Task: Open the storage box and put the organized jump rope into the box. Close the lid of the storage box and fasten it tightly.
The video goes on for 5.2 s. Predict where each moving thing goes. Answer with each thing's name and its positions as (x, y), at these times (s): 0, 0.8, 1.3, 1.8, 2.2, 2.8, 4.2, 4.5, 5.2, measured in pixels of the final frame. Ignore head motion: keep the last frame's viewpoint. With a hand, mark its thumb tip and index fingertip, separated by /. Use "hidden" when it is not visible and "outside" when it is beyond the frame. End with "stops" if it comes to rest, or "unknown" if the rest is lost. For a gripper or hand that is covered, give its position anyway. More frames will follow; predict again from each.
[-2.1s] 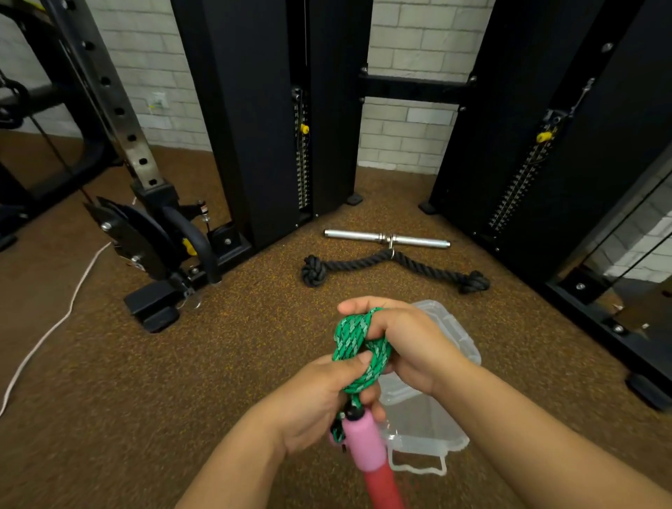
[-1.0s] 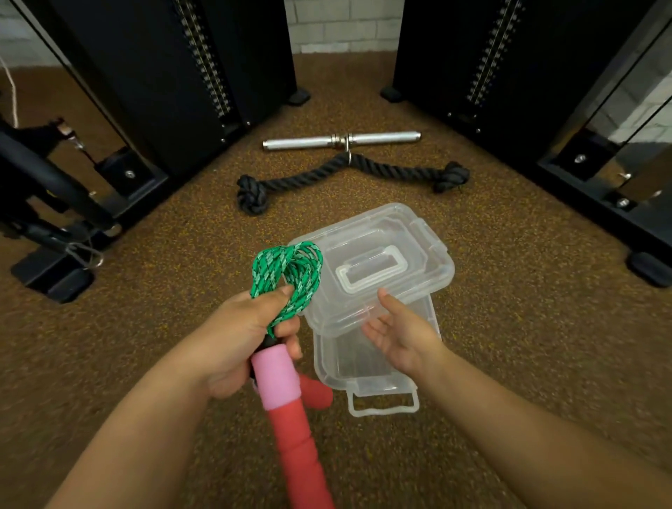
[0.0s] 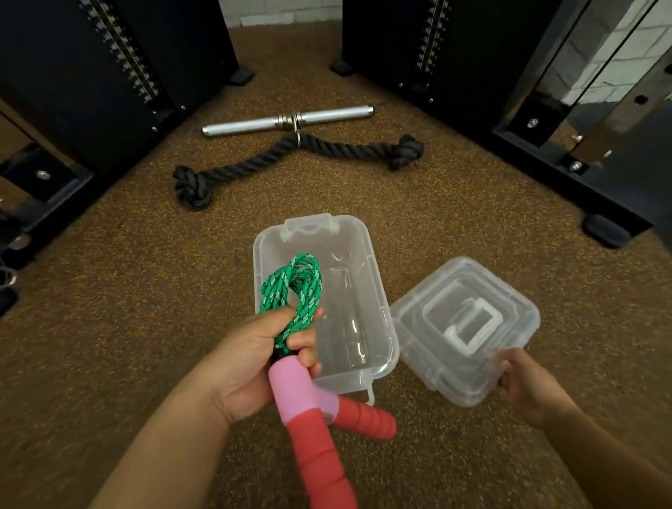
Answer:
green jump rope with red and pink handles: (296, 380) (296, 303) (313, 283) (322, 296) (326, 307) (328, 306) (321, 315) stops
clear plastic lid with white handle: (465, 329) (461, 320) (461, 320) (461, 320) (461, 320) (461, 320) (465, 332) (502, 265) (304, 295)
left hand: (310, 305)/(328, 315) (300, 221)/(315, 229) (320, 228)/(325, 233) (334, 259)/(330, 259) (335, 266)/(321, 273) (321, 295)/(310, 286) (440, 335)/(401, 312) (446, 279)/(435, 250) (260, 345)/(260, 327)
right hand: (494, 353)/(482, 347) (295, 387)/(297, 285) (302, 331)/(301, 313) (305, 335)/(308, 321) (308, 327)/(320, 320) (308, 332)/(329, 324) (495, 358)/(514, 349) (539, 303)/(533, 276) (362, 300)/(368, 258)

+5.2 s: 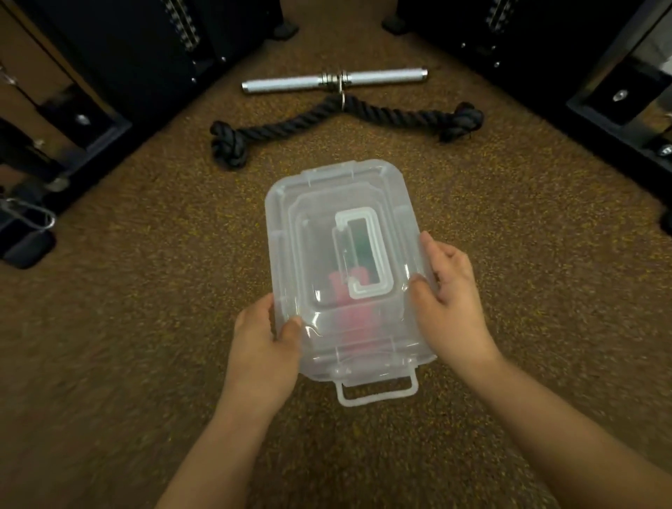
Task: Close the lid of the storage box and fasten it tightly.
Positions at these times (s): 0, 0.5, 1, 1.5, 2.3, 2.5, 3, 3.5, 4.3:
clear plastic lid with white handle: (346, 264) (356, 277) (364, 282) (363, 284) (360, 287) (361, 285) (359, 283) (364, 288) (365, 287)
left hand: (299, 313)/(298, 293) (305, 321)/(315, 297) (304, 321)/(311, 301) (317, 330)/(307, 282) (364, 385)/(352, 301) (361, 380)/(352, 300) (376, 377)/(361, 302) (342, 203)/(326, 171) (355, 197)/(339, 172)
right hand: (414, 276)/(424, 230) (418, 284)/(425, 250) (423, 300)/(409, 279) (429, 322)/(428, 308) (390, 413)/(383, 347) (393, 404)/(377, 350) (381, 371)/(369, 342) (373, 216)/(367, 199) (358, 198)/(359, 178)

